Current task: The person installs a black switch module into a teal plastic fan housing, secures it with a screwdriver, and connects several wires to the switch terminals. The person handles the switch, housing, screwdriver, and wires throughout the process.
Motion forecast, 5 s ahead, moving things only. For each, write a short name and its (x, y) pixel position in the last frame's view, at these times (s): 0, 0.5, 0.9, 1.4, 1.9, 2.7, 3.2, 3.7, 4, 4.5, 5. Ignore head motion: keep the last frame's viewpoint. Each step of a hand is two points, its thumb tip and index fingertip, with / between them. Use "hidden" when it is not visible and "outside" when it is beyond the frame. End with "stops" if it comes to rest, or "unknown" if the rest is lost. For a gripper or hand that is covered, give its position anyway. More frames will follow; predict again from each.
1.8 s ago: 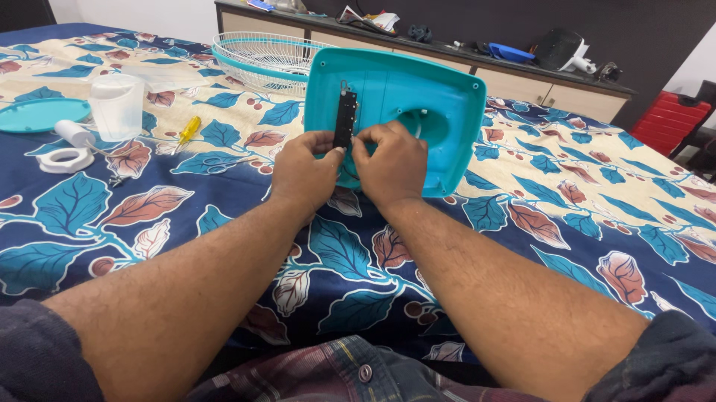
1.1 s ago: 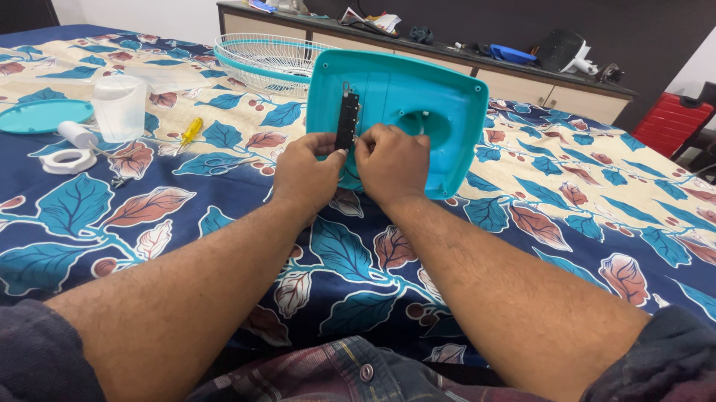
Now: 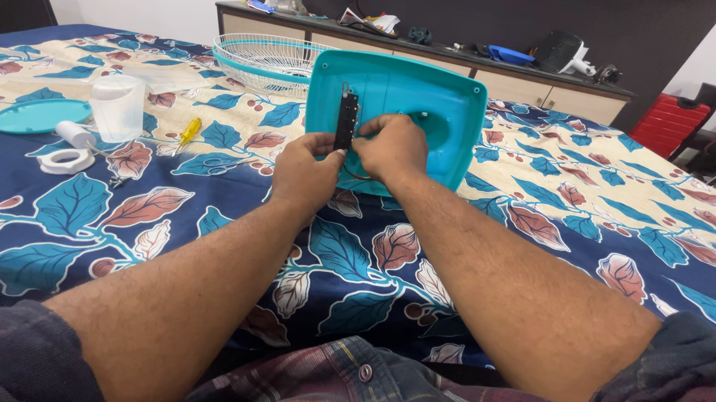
white cable with thin wire ends: (356, 176) (357, 178) (357, 182) (358, 183) (397, 165) (398, 158) (397, 157) (399, 157) (396, 158) (401, 152) (363, 174)
left hand: (340, 151)/(335, 141) (341, 152)/(335, 142) (340, 152)/(334, 140) (331, 150)/(332, 141) (307, 148)/(319, 146) (349, 209)/(345, 203) (338, 193)/(334, 196) (338, 196)/(337, 188) (337, 199)/(334, 200) (327, 181)/(323, 179) (316, 158)/(289, 128)
right hand: (355, 141)/(363, 132) (355, 142)/(360, 143) (354, 143)/(360, 141) (358, 142)/(371, 120) (382, 182)/(381, 182) (362, 201)/(366, 184) (354, 194)/(354, 189) (353, 198)/(352, 193) (346, 204)/(349, 198) (371, 169)/(372, 165) (358, 142)/(364, 146)

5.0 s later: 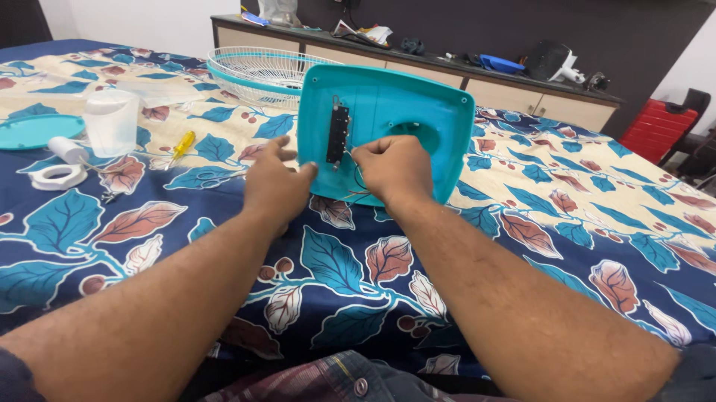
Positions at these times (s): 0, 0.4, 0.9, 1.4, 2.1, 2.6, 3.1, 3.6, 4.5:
white cable with thin wire ends: (359, 184) (352, 197) (353, 198) (355, 195) (358, 185) (363, 183) (370, 187) (387, 172) (393, 168)
left hand: (313, 169)/(286, 139) (322, 173)/(305, 146) (324, 174)/(307, 148) (324, 175)/(307, 148) (325, 174)/(307, 148) (326, 174)/(308, 149) (324, 175)/(304, 147) (282, 139)/(279, 129) (251, 167)/(246, 158)
right hand: (354, 152)/(361, 156) (351, 153)/(355, 160) (353, 153)/(357, 160) (351, 148)/(355, 153) (344, 149)/(355, 135) (345, 152)/(354, 146) (359, 155)/(365, 143) (346, 202)/(350, 189) (355, 204)/(363, 200)

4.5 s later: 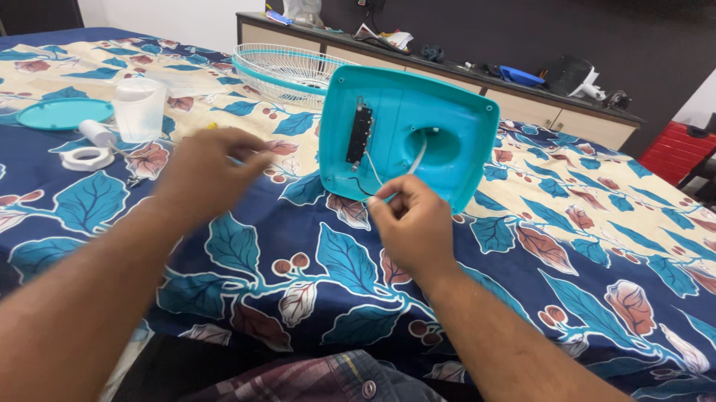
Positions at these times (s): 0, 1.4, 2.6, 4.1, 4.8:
white cylindrical capacitor with leads: (97, 134) (246, 104) hidden hidden hidden
white cable with thin wire ends: (413, 169) (375, 171) (411, 172) (423, 155) (400, 184)
left hand: (269, 160)/(264, 150) (193, 39)/(195, 33) (359, 184)/(359, 178) (358, 201)/(350, 198) (356, 198)/(351, 197)
right hand: (372, 202)/(380, 199) (315, 227)/(319, 219) (363, 187)/(365, 191) (367, 201)/(373, 194) (387, 200)/(374, 178)

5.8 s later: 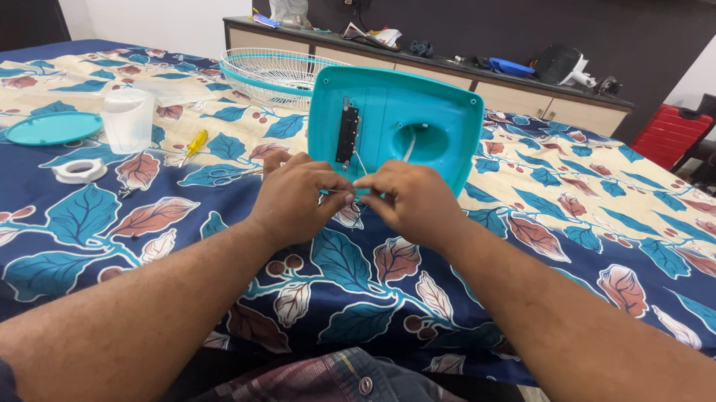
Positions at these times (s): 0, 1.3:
right hand: (363, 203)/(359, 188) (361, 191)/(365, 203)

